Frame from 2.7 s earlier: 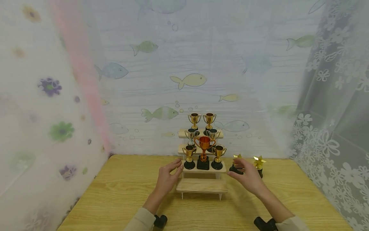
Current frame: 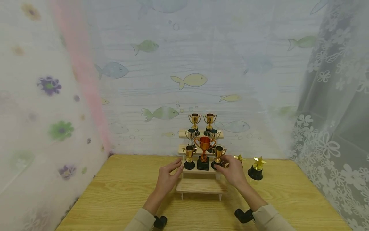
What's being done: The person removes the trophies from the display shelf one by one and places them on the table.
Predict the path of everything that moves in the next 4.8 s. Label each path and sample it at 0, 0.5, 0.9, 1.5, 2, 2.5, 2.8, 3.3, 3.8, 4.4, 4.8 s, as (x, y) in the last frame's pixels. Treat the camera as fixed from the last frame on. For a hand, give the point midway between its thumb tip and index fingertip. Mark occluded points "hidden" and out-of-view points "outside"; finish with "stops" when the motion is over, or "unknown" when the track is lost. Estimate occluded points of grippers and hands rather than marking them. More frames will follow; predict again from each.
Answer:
small gold cup trophy: (219, 157) (219, 157) (219, 157) (222, 157) (225, 158) (228, 159) (229, 159) (233, 160) (237, 163) (242, 165) (244, 167)
right hand: (215, 162) (215, 162) (216, 162) (218, 163) (221, 163) (224, 164) (226, 164) (228, 166) (233, 168) (238, 170) (240, 172)

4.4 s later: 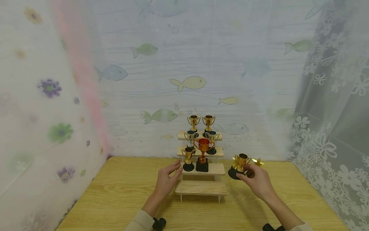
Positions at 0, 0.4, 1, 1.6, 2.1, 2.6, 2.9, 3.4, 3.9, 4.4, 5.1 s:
small gold cup trophy: (240, 166) (243, 168) (248, 171) (250, 172) (253, 173) (256, 175) (258, 177) (258, 177) stops
right hand: (237, 172) (239, 173) (243, 176) (246, 177) (250, 178) (254, 181) (255, 181) (256, 182) stops

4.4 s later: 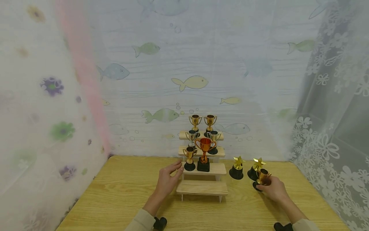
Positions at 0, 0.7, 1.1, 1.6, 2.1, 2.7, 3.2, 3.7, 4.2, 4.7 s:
right hand: (257, 184) (258, 184) (260, 185) (261, 189) (255, 186) (243, 179) (233, 174) (225, 171) (218, 169) (212, 167)

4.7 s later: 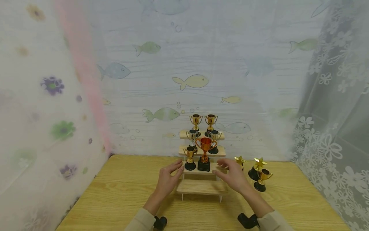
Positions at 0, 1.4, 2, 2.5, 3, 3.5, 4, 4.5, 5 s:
red-bronze cup trophy with square base: (205, 154) (205, 154) (205, 153) (207, 154) (211, 156) (215, 157) (222, 158) (228, 159) (233, 159)
right hand: (212, 167) (200, 161) (200, 160) (202, 161) (206, 164) (210, 165) (217, 165) (223, 165) (228, 166)

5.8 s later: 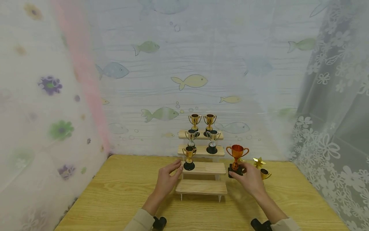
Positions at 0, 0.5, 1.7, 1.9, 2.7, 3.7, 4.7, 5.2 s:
red-bronze cup trophy with square base: (236, 161) (235, 165) (233, 170) stops
right hand: (232, 168) (231, 172) (231, 177) (230, 178) (230, 180) (235, 180) (220, 175) (209, 171)

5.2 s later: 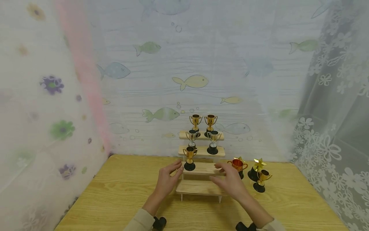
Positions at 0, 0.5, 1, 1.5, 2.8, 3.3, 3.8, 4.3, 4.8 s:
small gold cup trophy: (190, 158) (190, 158) (190, 158) (190, 158) (190, 157) (190, 157) (192, 156) (195, 158) (199, 160)
right hand: (210, 171) (201, 168) (194, 165) (188, 163) (186, 162) (186, 162) (188, 162) (191, 164) (195, 165)

